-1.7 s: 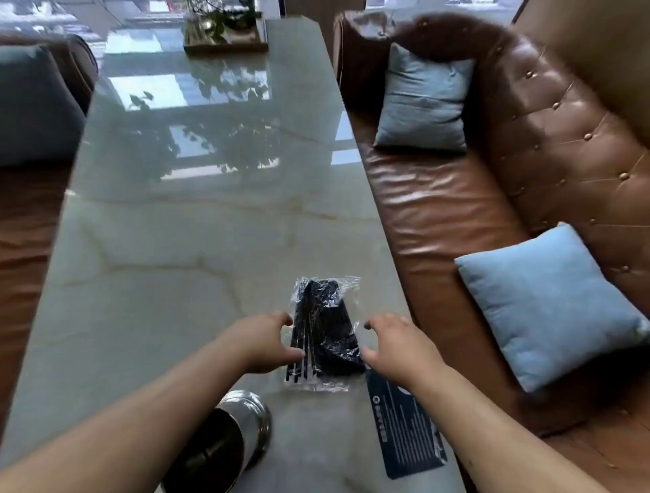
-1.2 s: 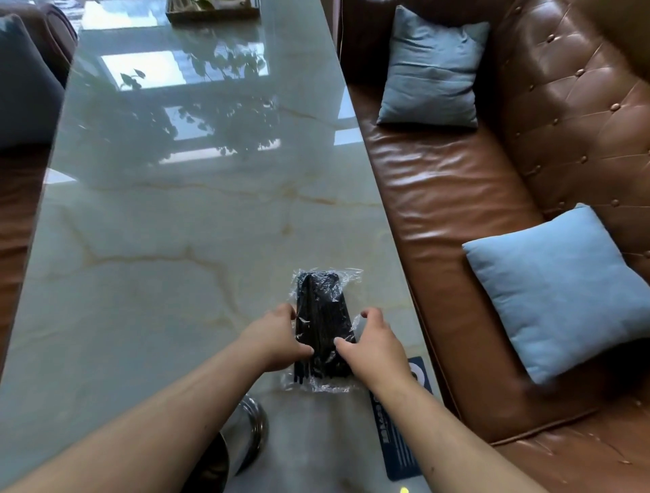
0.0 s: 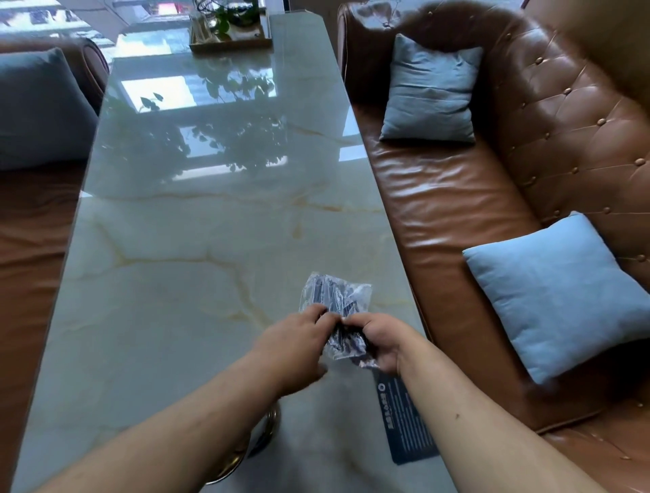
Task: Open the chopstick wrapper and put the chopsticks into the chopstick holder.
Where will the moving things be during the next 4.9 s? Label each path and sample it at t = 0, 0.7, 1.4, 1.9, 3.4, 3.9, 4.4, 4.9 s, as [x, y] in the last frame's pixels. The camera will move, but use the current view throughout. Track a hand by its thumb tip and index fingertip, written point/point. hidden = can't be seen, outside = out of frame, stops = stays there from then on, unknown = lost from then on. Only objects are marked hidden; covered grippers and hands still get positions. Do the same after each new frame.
clear plastic wrapper: [337, 310] [281, 281] [60, 349] outside [224, 436] [271, 452] [256, 430] [225, 403]
bundle of black chopsticks: [338, 317] [294, 284] [66, 361] outside outside [280, 492] [268, 458] [217, 444]
left hand: [328, 362]/[339, 317] [234, 290]/[244, 289] unknown
right hand: [341, 324]/[332, 334] [365, 267]/[385, 251] [194, 340]/[222, 272] [63, 315]/[139, 248] [353, 373]/[315, 355] [353, 445]/[345, 420] [306, 412]/[300, 406] [207, 368]/[202, 384]

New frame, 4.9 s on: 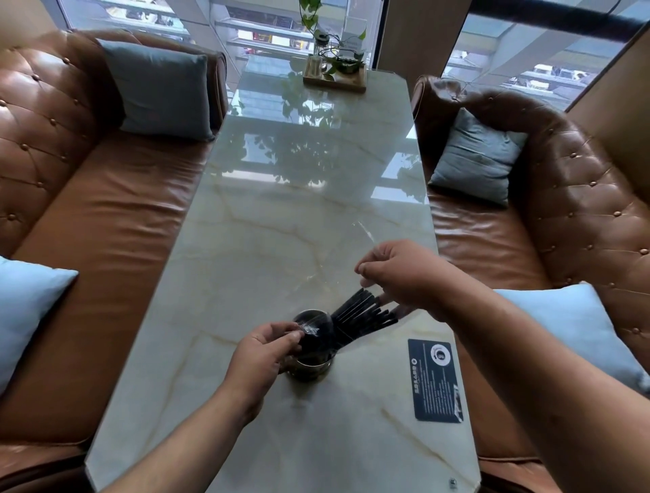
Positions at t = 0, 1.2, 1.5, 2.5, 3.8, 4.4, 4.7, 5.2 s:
clear plastic wrapper: [355, 300] [352, 311] [355, 308] [376, 309] [380, 316] [388, 316] [395, 307] [392, 300]
bundle of black chopsticks: [345, 323] [317, 334] [313, 335] [319, 335] [326, 329] [339, 319] [334, 317] [319, 327]
left hand: [297, 337]/[299, 331] [289, 339]/[294, 333] [293, 344]/[295, 340] [294, 310]/[317, 331] [338, 339]/[328, 326] [361, 317]/[355, 305] [357, 313]/[353, 306] [315, 337]/[315, 325]
right hand: [363, 269]/[358, 277] [378, 283]/[362, 284] [377, 291]/[368, 289] [408, 291]/[393, 280] [422, 293]/[404, 285] [424, 291]/[405, 280] [439, 282]/[421, 273] [427, 284]/[408, 276]

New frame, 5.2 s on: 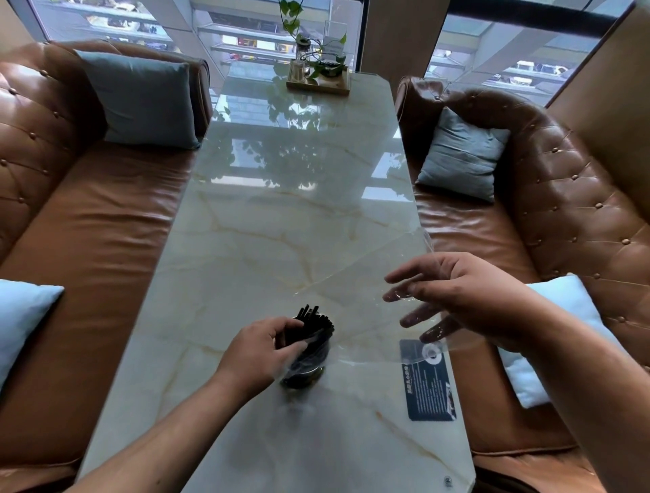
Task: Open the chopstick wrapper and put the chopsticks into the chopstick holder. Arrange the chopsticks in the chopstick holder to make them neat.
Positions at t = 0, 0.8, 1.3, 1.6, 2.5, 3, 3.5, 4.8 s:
clear plastic wrapper: [376, 305] [448, 256] [383, 240] [399, 273] [393, 313] [386, 299] stops
left hand: [303, 344]/[303, 332] [293, 230]/[326, 243] [358, 259]/[357, 241] [376, 272]/[373, 265] [364, 316]/[352, 299] [342, 290]/[336, 281] [297, 324]/[296, 308] [211, 241]/[213, 235]
right hand: [409, 287]/[390, 281] [504, 268]/[484, 239] [457, 275]/[418, 267] [426, 280]/[419, 281] [413, 323]/[412, 325] [356, 341]/[353, 324] [308, 325]/[308, 315] [329, 319]/[326, 331]

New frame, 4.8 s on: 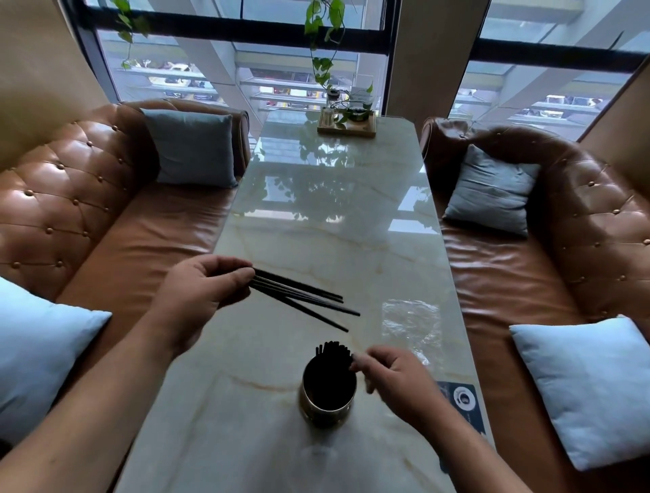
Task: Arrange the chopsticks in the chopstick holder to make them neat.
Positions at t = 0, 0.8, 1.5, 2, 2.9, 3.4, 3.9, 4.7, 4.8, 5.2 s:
bundle of black chopsticks: [329, 372] [329, 372] [329, 374] [328, 357] [333, 365] [335, 367] [329, 375] stops
left hand: [248, 277]/[250, 272] [333, 351]/[328, 329] [329, 344]/[330, 338] [310, 298]/[309, 293] [308, 356]/[306, 345] [323, 361]/[322, 338] [325, 353]/[324, 342] [324, 346]/[327, 340] [327, 348]/[327, 339] [324, 342]/[326, 338]
right hand: [355, 356]/[352, 368] [335, 354]/[342, 338] [343, 356]/[340, 349] [353, 348]/[350, 344] [360, 325]/[363, 336] [365, 321]/[369, 338] [341, 350]/[346, 330] [338, 360]/[338, 344] [336, 359]/[337, 335] [341, 358]/[338, 338]

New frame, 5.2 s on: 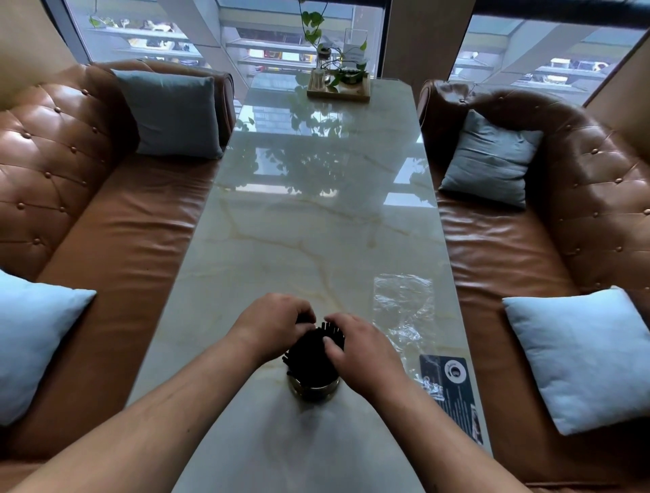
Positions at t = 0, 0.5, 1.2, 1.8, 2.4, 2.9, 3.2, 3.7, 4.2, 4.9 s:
left hand: [310, 320]/[313, 315] [252, 252]/[251, 246] [228, 271]/[229, 266] [290, 324]/[291, 319] [303, 367]/[303, 349] [292, 328]/[294, 322] [246, 282]/[248, 274] [265, 305]/[268, 301] [316, 334]/[308, 307] [308, 315]/[307, 312]
right hand: [328, 336]/[325, 315] [343, 327]/[339, 317] [334, 315]/[340, 309] [350, 286]/[350, 299] [324, 337]/[329, 327] [326, 341]/[327, 341] [342, 328]/[339, 337] [337, 289]/[321, 295] [320, 336]/[334, 341] [328, 337]/[326, 316]

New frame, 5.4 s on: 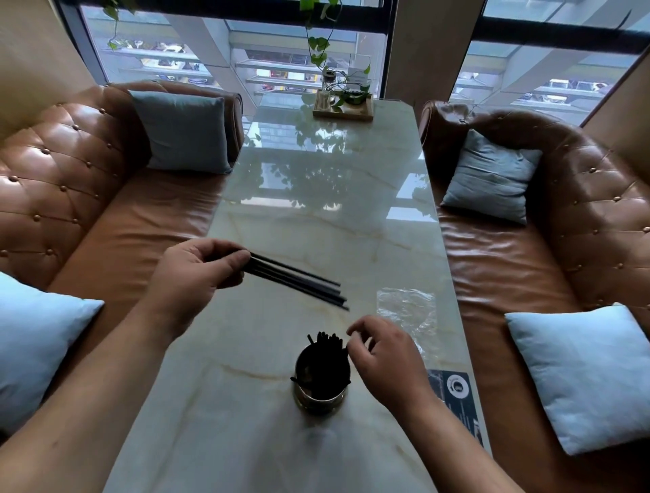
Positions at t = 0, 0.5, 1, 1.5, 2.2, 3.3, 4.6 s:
left hand: [245, 257]/[245, 255] [309, 329]/[308, 326] [321, 341]/[327, 329] [319, 321]/[321, 314] [312, 306]/[315, 297] [299, 314]/[301, 311] [344, 400]/[303, 324]
right hand: [351, 337]/[349, 339] [360, 291]/[358, 308] [335, 341]/[338, 325] [335, 349]/[331, 337] [344, 343]/[341, 326] [357, 315]/[340, 280] [345, 339]/[346, 321]

